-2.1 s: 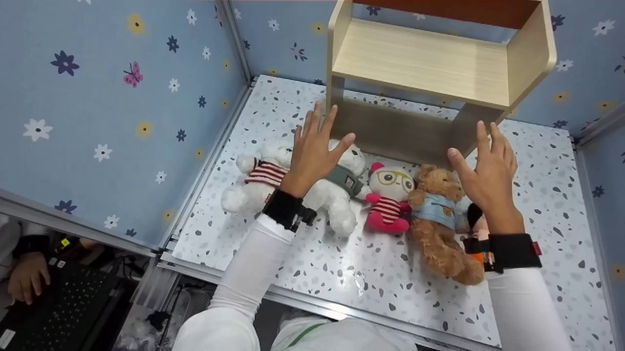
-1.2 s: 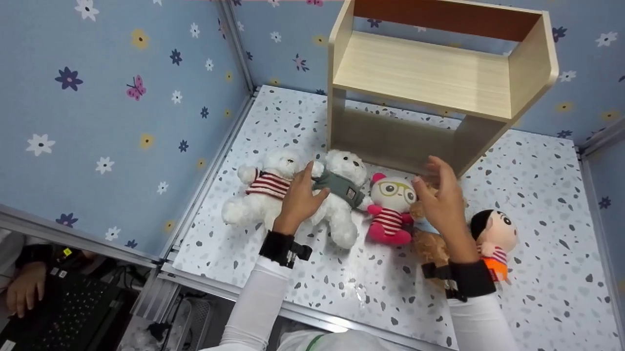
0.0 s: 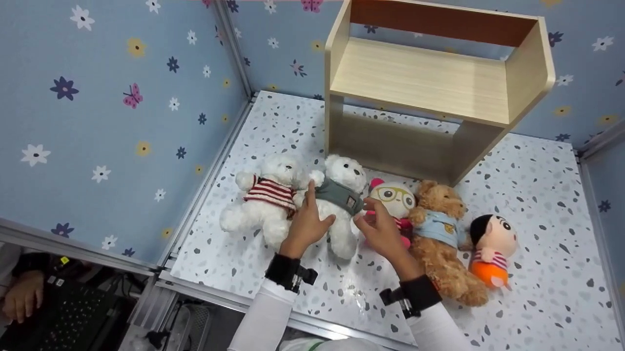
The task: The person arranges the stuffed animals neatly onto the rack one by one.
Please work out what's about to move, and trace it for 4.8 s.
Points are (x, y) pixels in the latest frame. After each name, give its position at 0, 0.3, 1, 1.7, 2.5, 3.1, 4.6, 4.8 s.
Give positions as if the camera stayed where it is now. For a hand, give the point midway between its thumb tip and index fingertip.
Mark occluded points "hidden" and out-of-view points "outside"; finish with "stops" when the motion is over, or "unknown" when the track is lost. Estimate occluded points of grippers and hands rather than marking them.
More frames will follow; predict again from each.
white teddy bear in green shirt: (338, 197) (339, 197) (337, 198) (336, 199) (331, 203) stops
left hand: (315, 193) (315, 197) (313, 203) (309, 208) (305, 215) (303, 216) (302, 222) (302, 222)
right hand: (351, 203) (345, 213) (333, 224) (328, 231) (327, 232) stops

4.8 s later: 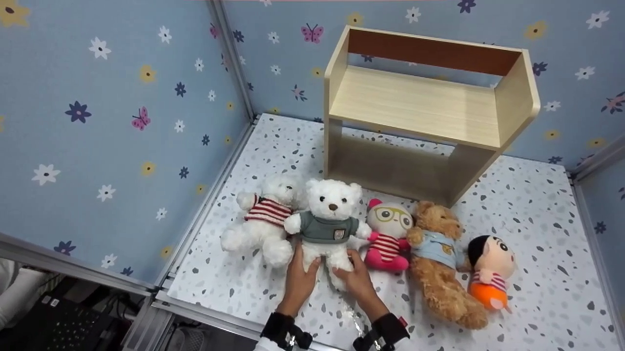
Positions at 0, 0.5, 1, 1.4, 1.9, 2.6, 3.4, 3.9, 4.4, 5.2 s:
white teddy bear in green shirt: (327, 225) (329, 228) (331, 231) (335, 232) (334, 231) (334, 231) (344, 228) (352, 225) stops
left hand: (301, 242) (304, 242) (307, 243) (311, 243) (309, 242) (309, 241) (317, 236) (325, 231) (325, 230) (335, 225)
right hand: (329, 256) (330, 257) (332, 259) (337, 260) (338, 259) (341, 255) (351, 250) (359, 247) (360, 247) (366, 244)

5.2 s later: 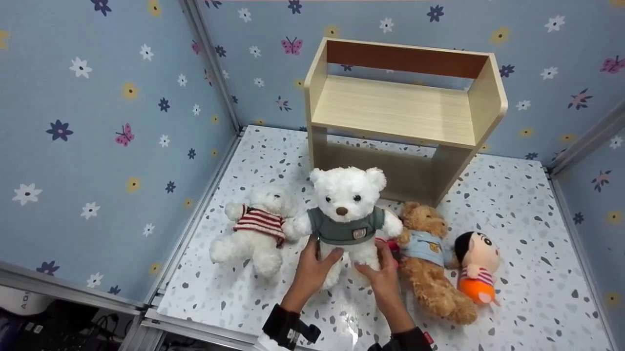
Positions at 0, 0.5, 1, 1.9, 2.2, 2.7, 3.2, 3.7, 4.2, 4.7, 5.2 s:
white teddy bear in green shirt: (344, 228) (346, 224) (349, 222) (352, 220) (354, 218) (355, 212) (360, 208) (368, 198) (382, 188) (380, 167) (380, 134)
left hand: (323, 230) (325, 225) (325, 222) (327, 219) (327, 216) (329, 211) (332, 205) (340, 196) (351, 184) (351, 167) (350, 137)
right hand: (354, 247) (355, 244) (359, 241) (366, 242) (366, 241) (368, 242) (371, 237) (379, 227) (377, 224) (370, 234) (354, 268)

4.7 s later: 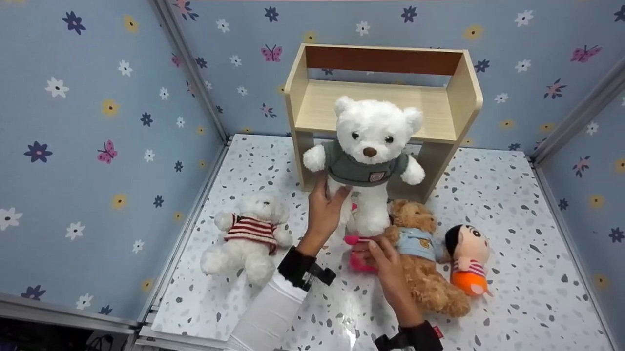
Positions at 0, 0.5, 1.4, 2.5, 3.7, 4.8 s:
white teddy bear in green shirt: (364, 168) (362, 135) (366, 89) (382, 70) (386, 67) (381, 66)
left hand: (336, 170) (332, 140) (347, 108) (357, 87) (358, 80) (352, 81)
right hand: (359, 235) (347, 269) (352, 283) stops

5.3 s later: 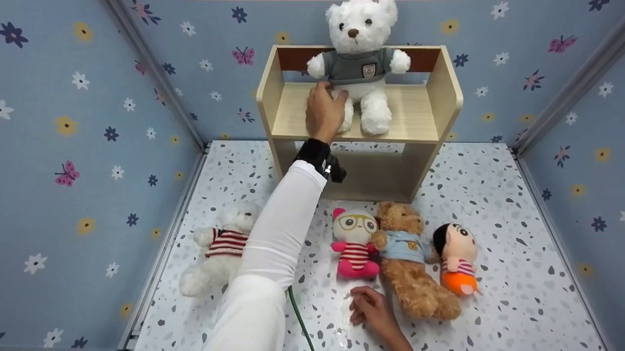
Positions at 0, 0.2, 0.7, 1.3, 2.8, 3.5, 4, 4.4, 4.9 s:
left hand: (332, 84) (331, 84) (325, 106) (333, 194) (339, 251) (336, 261) stops
right hand: (345, 288) (345, 289) (346, 290) (346, 290) (357, 263) stops

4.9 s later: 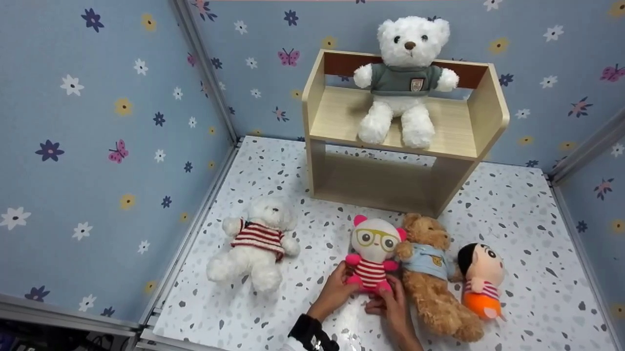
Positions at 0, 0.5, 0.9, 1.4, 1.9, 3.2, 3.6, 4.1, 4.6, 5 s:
pink panda plush with yellow glasses: (373, 256) (369, 258) (367, 259) (365, 258) (364, 258) (371, 251) (370, 239) (378, 220) (393, 203) (397, 189)
left hand: (355, 267) (356, 270) (354, 272) (354, 270) (353, 272) (354, 264) (358, 252) (369, 239) (383, 220) (384, 204)
right hand: (377, 274) (376, 274) (375, 273) (374, 275) (373, 275) (372, 279) (372, 280) (370, 284) stops

